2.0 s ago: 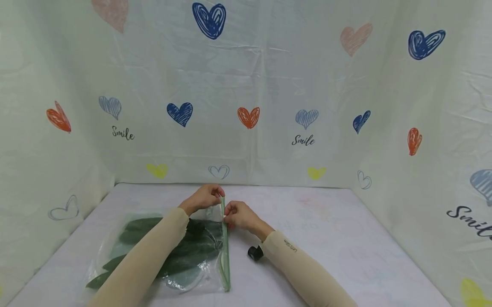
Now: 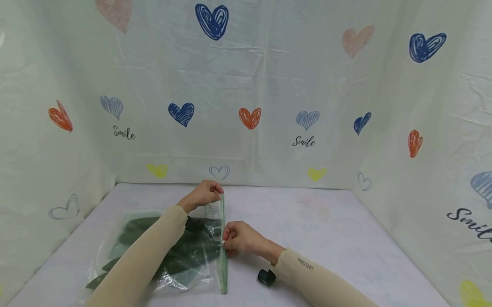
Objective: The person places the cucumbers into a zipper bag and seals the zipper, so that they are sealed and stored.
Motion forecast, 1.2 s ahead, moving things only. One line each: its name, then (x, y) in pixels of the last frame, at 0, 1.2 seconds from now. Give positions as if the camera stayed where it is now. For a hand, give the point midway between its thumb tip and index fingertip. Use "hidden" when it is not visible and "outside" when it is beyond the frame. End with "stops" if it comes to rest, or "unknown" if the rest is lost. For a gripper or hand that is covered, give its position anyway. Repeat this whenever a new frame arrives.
right hand: (221, 248) (221, 278)

